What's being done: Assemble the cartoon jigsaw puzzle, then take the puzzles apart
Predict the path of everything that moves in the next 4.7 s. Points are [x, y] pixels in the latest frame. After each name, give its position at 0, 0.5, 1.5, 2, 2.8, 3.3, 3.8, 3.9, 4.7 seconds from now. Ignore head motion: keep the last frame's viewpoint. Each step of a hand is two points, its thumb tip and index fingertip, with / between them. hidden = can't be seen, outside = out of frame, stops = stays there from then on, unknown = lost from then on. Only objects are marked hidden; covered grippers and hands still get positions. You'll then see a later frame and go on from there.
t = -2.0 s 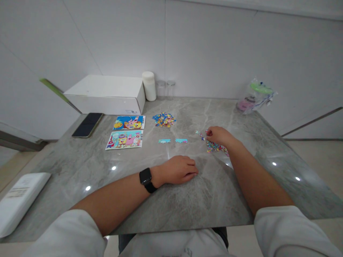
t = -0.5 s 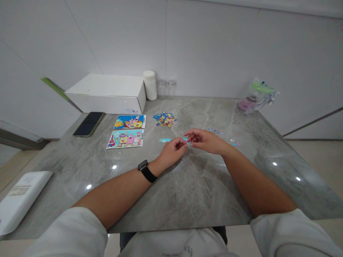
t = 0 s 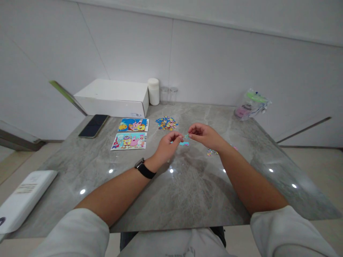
small turquoise puzzle piece: [186, 136] [177, 135] [172, 143] stops
left hand: [183, 137]/[183, 140] [165, 136]/[167, 134] [170, 144]/[171, 143] [170, 144]/[170, 143] [170, 142]/[170, 142] [170, 144]/[170, 143] [169, 145]/[169, 143] [168, 145]/[168, 143] [170, 139]/[168, 141]
right hand: [188, 137]/[189, 134] [180, 136]/[178, 136] [176, 141]/[173, 142] [175, 142]/[173, 142] [183, 133]/[181, 134] [181, 145]/[180, 142] [182, 145]/[181, 143] [181, 145]/[181, 143] [184, 131]/[182, 130]

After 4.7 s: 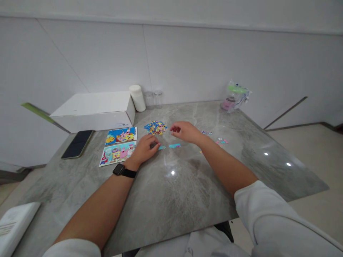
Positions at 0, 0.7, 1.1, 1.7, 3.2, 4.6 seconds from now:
left hand: [160, 144]/[158, 146] [164, 146]/[157, 153] [169, 153]/[172, 151] [204, 164]/[204, 155] stops
right hand: [172, 134]/[171, 133] [219, 131]/[216, 131] [217, 135]/[214, 135] [214, 138]/[210, 138] [213, 148]/[209, 146] [212, 144]/[211, 143]

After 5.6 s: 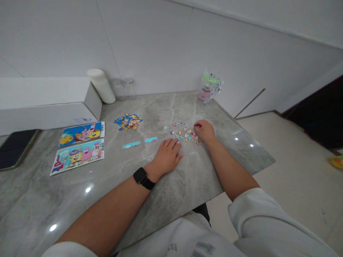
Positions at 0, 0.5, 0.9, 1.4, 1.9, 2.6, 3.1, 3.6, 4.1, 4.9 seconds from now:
right hand: [196, 128]/[194, 127] [189, 131]/[189, 131] [192, 126]/[190, 123] [182, 134]/[180, 131] [184, 133]/[181, 131] [191, 134]/[182, 134] [193, 135]/[184, 134] [193, 134]/[183, 132] [186, 136]/[185, 133] [189, 135]/[189, 134]

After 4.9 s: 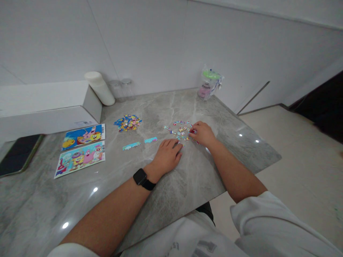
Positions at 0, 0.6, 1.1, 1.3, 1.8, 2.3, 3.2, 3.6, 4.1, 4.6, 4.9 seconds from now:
small turquoise puzzle piece: hidden [190, 131] [176, 126] [156, 123] [140, 136] [138, 143] stops
left hand: [181, 154]/[183, 148] [181, 154]/[184, 147] [174, 149]/[176, 142] [145, 139]/[147, 134] [131, 149]/[134, 144] [135, 151]/[140, 146] stops
right hand: [189, 134]/[190, 132] [191, 132]/[190, 131] [177, 128]/[178, 126] [162, 122]/[159, 121] [145, 136]/[142, 138] [144, 140]/[141, 141] [142, 140]/[141, 141] [144, 136]/[142, 137] [149, 141]/[148, 140] stops

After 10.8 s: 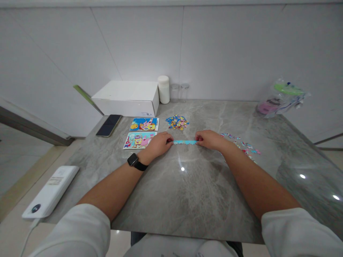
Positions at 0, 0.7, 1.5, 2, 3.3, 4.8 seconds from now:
small pale blue puzzle piece: hidden hidden [213, 136] [213, 136] [216, 136] [181, 143]
left hand: [172, 143]/[173, 142] [172, 141]/[173, 140] [174, 139]/[166, 147] [172, 137]/[170, 145] [210, 141]/[211, 137] [180, 143]/[178, 142]
right hand: [198, 143]/[197, 142] [199, 139]/[197, 140] [246, 115]/[246, 118] [252, 131]/[241, 138] [249, 140]/[244, 138] [184, 146]/[184, 145]

